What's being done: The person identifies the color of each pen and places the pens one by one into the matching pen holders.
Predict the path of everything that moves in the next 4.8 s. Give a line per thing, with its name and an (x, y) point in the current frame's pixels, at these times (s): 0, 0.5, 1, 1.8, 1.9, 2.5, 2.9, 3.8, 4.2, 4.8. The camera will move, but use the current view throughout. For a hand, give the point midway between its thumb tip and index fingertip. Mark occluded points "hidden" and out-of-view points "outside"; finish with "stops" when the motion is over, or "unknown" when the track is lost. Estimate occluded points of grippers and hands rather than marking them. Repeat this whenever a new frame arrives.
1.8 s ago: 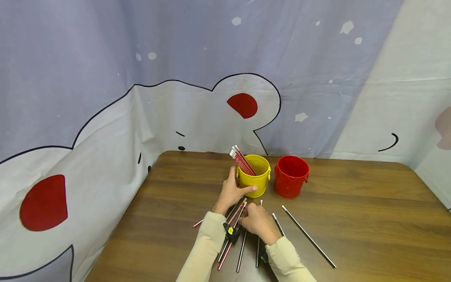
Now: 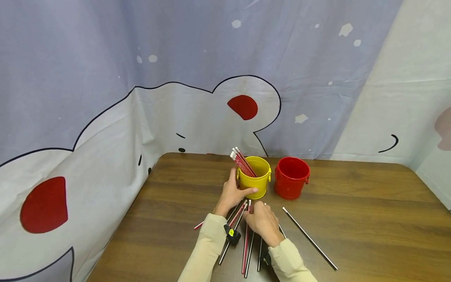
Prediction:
red pencil with white eraser: (247, 236) (248, 232) (249, 227) (248, 214) (247, 212) (244, 205) (245, 204) (250, 195) (252, 180) (255, 157)
right hand: (248, 215) (248, 212) (248, 208) (248, 197) (247, 195) (243, 193) (243, 193) (248, 184) (250, 167) (254, 145)

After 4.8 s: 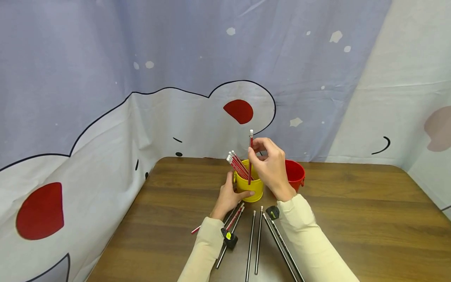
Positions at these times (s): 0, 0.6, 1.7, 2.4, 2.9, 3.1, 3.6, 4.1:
red pencil with white eraser: (250, 159) (251, 156) (250, 167) (249, 171) (247, 171) hidden hidden hidden
right hand: (249, 147) (248, 143) (247, 160) (247, 171) (247, 173) (249, 174) (246, 190) (237, 212)

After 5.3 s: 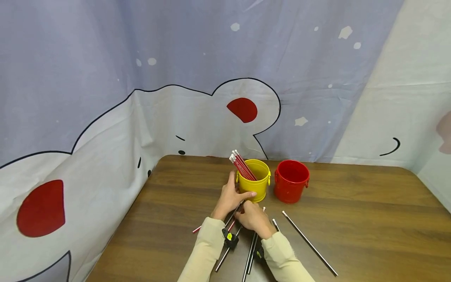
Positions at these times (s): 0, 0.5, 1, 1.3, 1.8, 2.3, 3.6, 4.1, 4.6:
red pencil with white eraser: (231, 226) (233, 228) (235, 232) (235, 230) (241, 222) (245, 214) (248, 198) stops
right hand: (239, 215) (240, 215) (242, 216) (241, 215) (247, 208) (250, 199) (248, 186) stops

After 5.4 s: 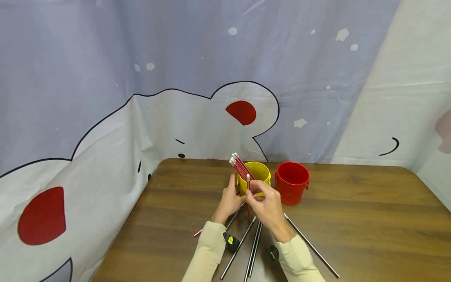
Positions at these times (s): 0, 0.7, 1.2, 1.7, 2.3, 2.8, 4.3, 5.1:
red pencil with white eraser: (249, 199) (250, 193) (252, 177) (253, 162) (253, 157) (253, 159) (254, 173) (250, 173)
right hand: (247, 187) (247, 180) (249, 165) (251, 150) (251, 144) (251, 147) (251, 173) (248, 174)

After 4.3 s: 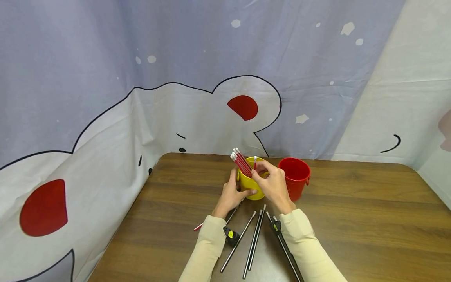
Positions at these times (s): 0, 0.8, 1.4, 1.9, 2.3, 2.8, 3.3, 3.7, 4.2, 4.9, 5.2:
red pencil with white eraser: (199, 226) (199, 226) (199, 226) (199, 226) (199, 226) (199, 226) (199, 226) (226, 217) (226, 219) (227, 218) (231, 220)
right hand: (252, 168) (250, 169) (255, 174) (258, 183) (248, 200) (235, 210) (232, 206) (234, 207) (238, 214) (240, 213) (243, 214)

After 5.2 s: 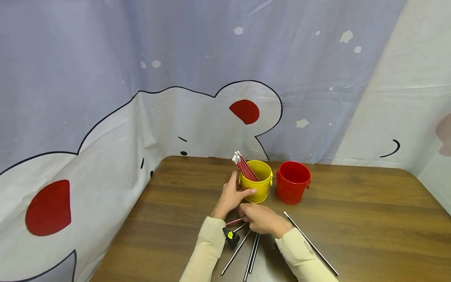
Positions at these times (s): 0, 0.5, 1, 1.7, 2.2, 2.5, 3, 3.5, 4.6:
red pencil with white eraser: (232, 222) (238, 220) (251, 213) (260, 197) (270, 196) (271, 197) (270, 197) (270, 188) (263, 161)
right hand: (244, 217) (251, 218) (257, 210) (266, 189) (269, 184) (267, 184) (267, 184) (266, 174) (261, 148)

